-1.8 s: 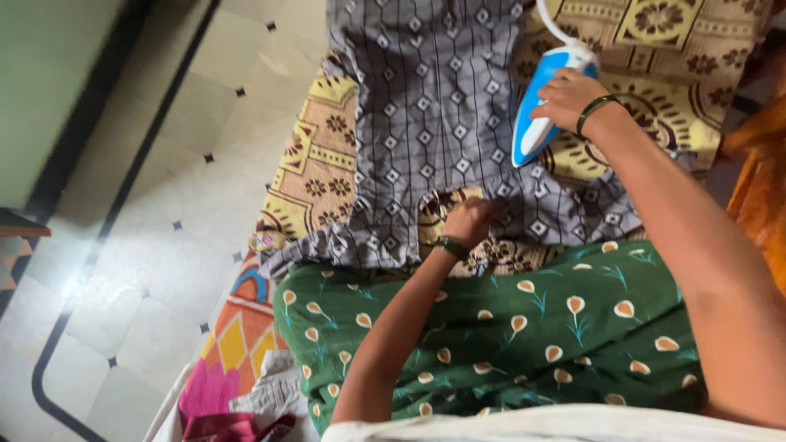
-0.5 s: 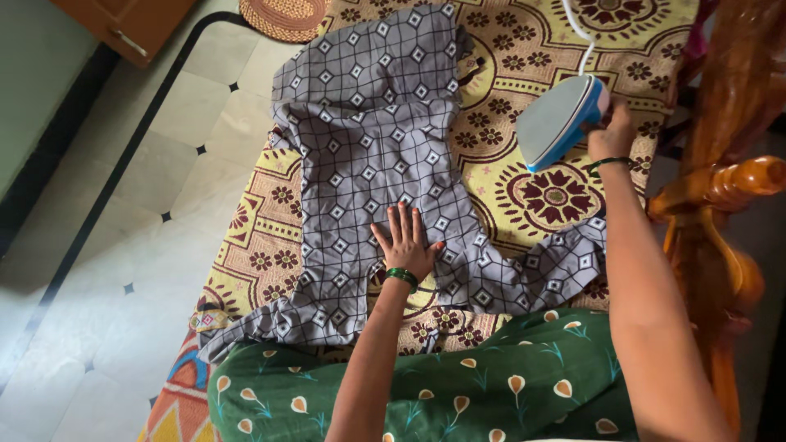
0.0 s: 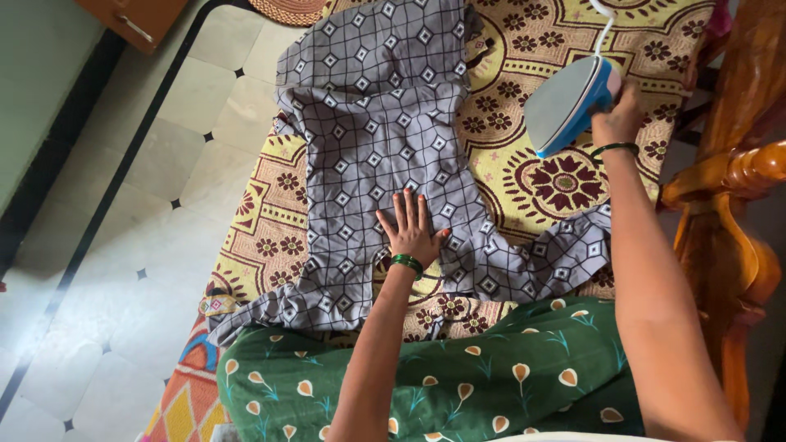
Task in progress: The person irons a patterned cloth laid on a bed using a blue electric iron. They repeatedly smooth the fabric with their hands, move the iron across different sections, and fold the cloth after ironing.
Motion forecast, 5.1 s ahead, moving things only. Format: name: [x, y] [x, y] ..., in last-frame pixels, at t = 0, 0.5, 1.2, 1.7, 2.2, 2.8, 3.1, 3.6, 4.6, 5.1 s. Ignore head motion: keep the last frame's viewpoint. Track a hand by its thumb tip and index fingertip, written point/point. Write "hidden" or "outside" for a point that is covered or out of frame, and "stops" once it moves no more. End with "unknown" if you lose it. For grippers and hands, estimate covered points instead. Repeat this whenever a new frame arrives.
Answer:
grey diamond-patterned garment: [387, 150] [387, 150] [381, 154] [381, 158] [385, 151] [386, 152] [386, 152] [393, 157] [405, 161] [401, 168]
left hand: [446, 231]/[417, 195] [449, 228]/[420, 194] [445, 214]/[438, 165] [446, 212]/[436, 162] [446, 213]/[437, 163] [444, 209]/[421, 172] [437, 212]/[418, 182] [471, 293]/[478, 274] [469, 261]/[458, 221] [464, 265]/[452, 260]
right hand: [604, 106]/[614, 88] [580, 115]/[588, 113] [461, 164]/[470, 161] [446, 134]/[456, 118] [463, 121]/[476, 91] [447, 203]/[452, 166] [501, 211]/[499, 185] [511, 255]/[521, 230] [524, 259]/[511, 249] [518, 250]/[503, 240]

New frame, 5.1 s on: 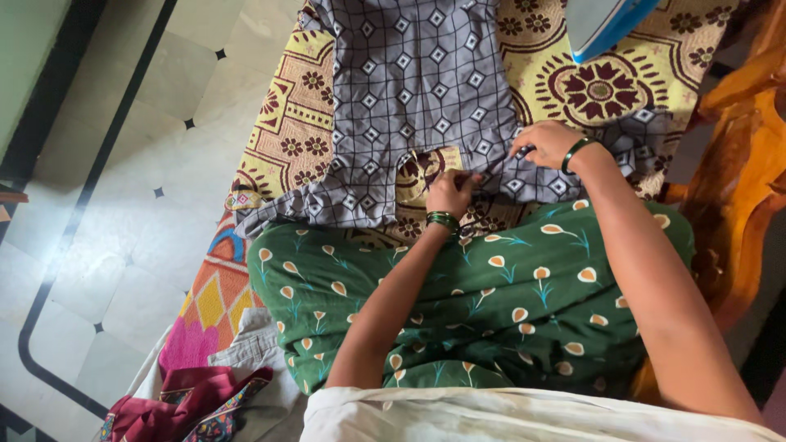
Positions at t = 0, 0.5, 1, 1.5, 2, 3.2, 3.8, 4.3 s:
blue and white electric iron: [608, 17] [608, 17] [608, 17] [608, 17] [608, 17] [597, 4] [509, 83] [488, 116]
left hand: [475, 179]/[463, 176] [478, 185]/[472, 182] [480, 186]/[465, 178] [490, 187]/[491, 177] [488, 179]/[483, 174] [486, 186]/[469, 137] [485, 188]/[468, 164] [481, 193]/[466, 185]
right hand: [529, 162]/[515, 153] [531, 184]/[523, 178] [528, 194]/[516, 187] [509, 177]/[511, 170] [525, 168]/[509, 152] [629, 2]/outside [508, 65]/[529, 48] [491, 78]/[496, 73]

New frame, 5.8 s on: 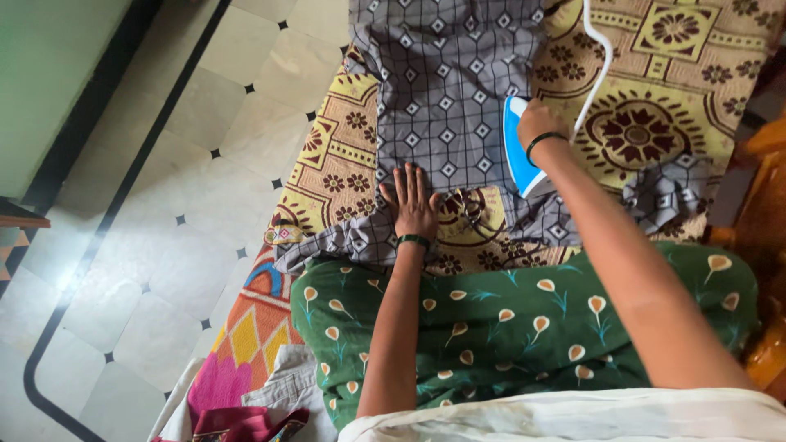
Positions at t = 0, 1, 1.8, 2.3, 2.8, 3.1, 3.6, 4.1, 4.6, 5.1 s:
blue and white electric iron: [526, 147] [564, 169] [559, 176] [551, 183] [543, 192] [547, 197] [556, 169] [560, 152] [593, 132] [502, 136]
left hand: [437, 193]/[416, 168] [509, 242]/[502, 239] [536, 284]/[546, 261] [516, 285]/[520, 265] [498, 259]/[500, 261] [488, 252]/[488, 248] [517, 268]/[527, 246] [514, 271]/[527, 247] [457, 214]/[466, 206] [432, 199]/[420, 169]
right hand: [532, 117]/[536, 115] [573, 189]/[546, 187] [567, 200]/[538, 194] [558, 206]/[529, 199] [553, 213]/[525, 207] [556, 216]/[528, 211] [563, 176]/[539, 184] [570, 164]/[544, 168] [581, 119]/[589, 88] [493, 114]/[509, 106]

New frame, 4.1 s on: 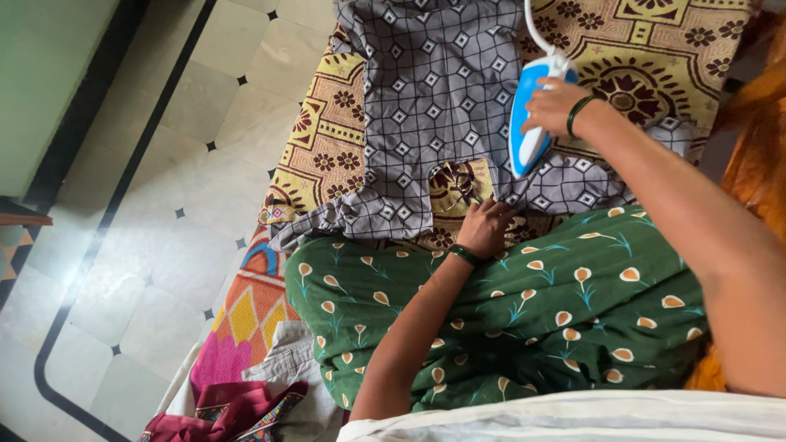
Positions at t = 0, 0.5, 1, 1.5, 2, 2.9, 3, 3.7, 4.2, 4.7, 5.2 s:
blue and white electric iron: [538, 113] [567, 91] [484, 107] [491, 93] [495, 97] [503, 119] [501, 104] [474, 119] [475, 137] [481, 136] [434, 108]
left hand: [504, 236]/[514, 210] [445, 183]/[453, 175] [420, 170]/[407, 143] [417, 170]/[404, 142] [416, 169]/[402, 141] [415, 169]/[401, 142] [417, 170]/[402, 142] [409, 190]/[380, 152] [410, 201]/[378, 152] stops
right hand: [550, 126]/[526, 133] [556, 80]/[562, 50] [474, 85]/[489, 76] [492, 61]/[500, 61] [498, 65]/[505, 63] [506, 88]/[515, 84] [500, 77]/[511, 74] [458, 113]/[466, 98] [455, 144]/[461, 131] [461, 140]/[468, 123] [418, 87]/[437, 79]

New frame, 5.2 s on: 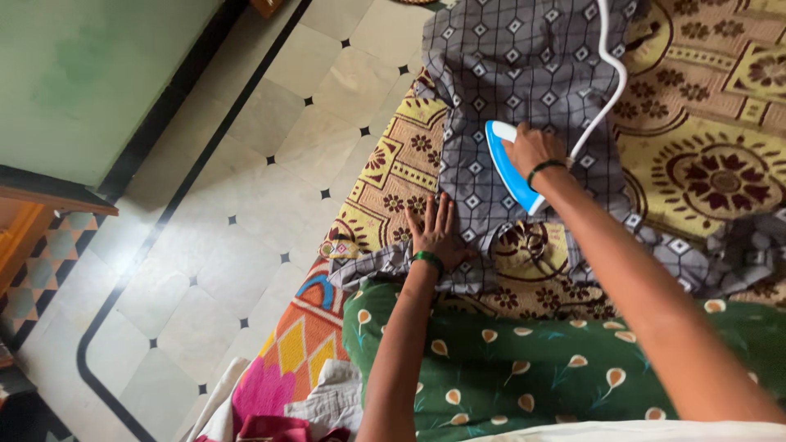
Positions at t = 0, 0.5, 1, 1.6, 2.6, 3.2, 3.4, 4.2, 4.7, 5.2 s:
blue and white electric iron: [518, 165] [521, 171] [515, 179] [495, 182] [460, 177] [461, 191] [474, 187] [515, 179] [510, 161] [541, 154]
left hand: [477, 256]/[451, 201] [476, 256]/[451, 201] [475, 256]/[449, 202] [443, 219]/[433, 210] [431, 225]/[428, 224] [428, 223]/[424, 223] [429, 224]/[421, 221] [474, 182]/[464, 152] [467, 180]/[456, 150] [467, 179]/[456, 150]
right hand: [506, 142]/[526, 136] [509, 141]/[529, 139] [505, 148]/[524, 151] [486, 157]/[506, 158] [448, 152]/[467, 151] [449, 161]/[467, 162] [462, 157]/[482, 159] [507, 147]/[531, 147] [502, 130]/[525, 131] [534, 127]/[558, 129]

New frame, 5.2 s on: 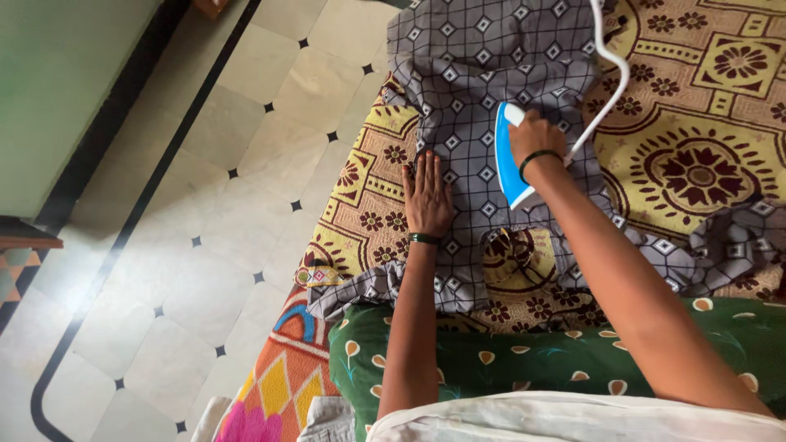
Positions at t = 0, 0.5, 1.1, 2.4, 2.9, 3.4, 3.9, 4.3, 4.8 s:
blue and white electric iron: [518, 155] [560, 169] [595, 176] [706, 99] [704, 95] [695, 107] [685, 103] [710, 94] [710, 94]
left hand: [447, 184]/[433, 155] [447, 184]/[434, 155] [445, 187]/[433, 159] [438, 191]/[423, 164] [437, 191]/[423, 163] [440, 195]/[426, 166] [438, 190]/[423, 164] [436, 194]/[421, 164] [417, 217]/[411, 215]
right hand: [510, 128]/[532, 128] [552, 137]/[574, 138] [582, 151]/[605, 147] [706, 122]/[731, 111] [712, 105]/[739, 96] [750, 65]/[734, 65] [702, 85]/[713, 72] [780, 80]/outside [588, 201]/[586, 171]

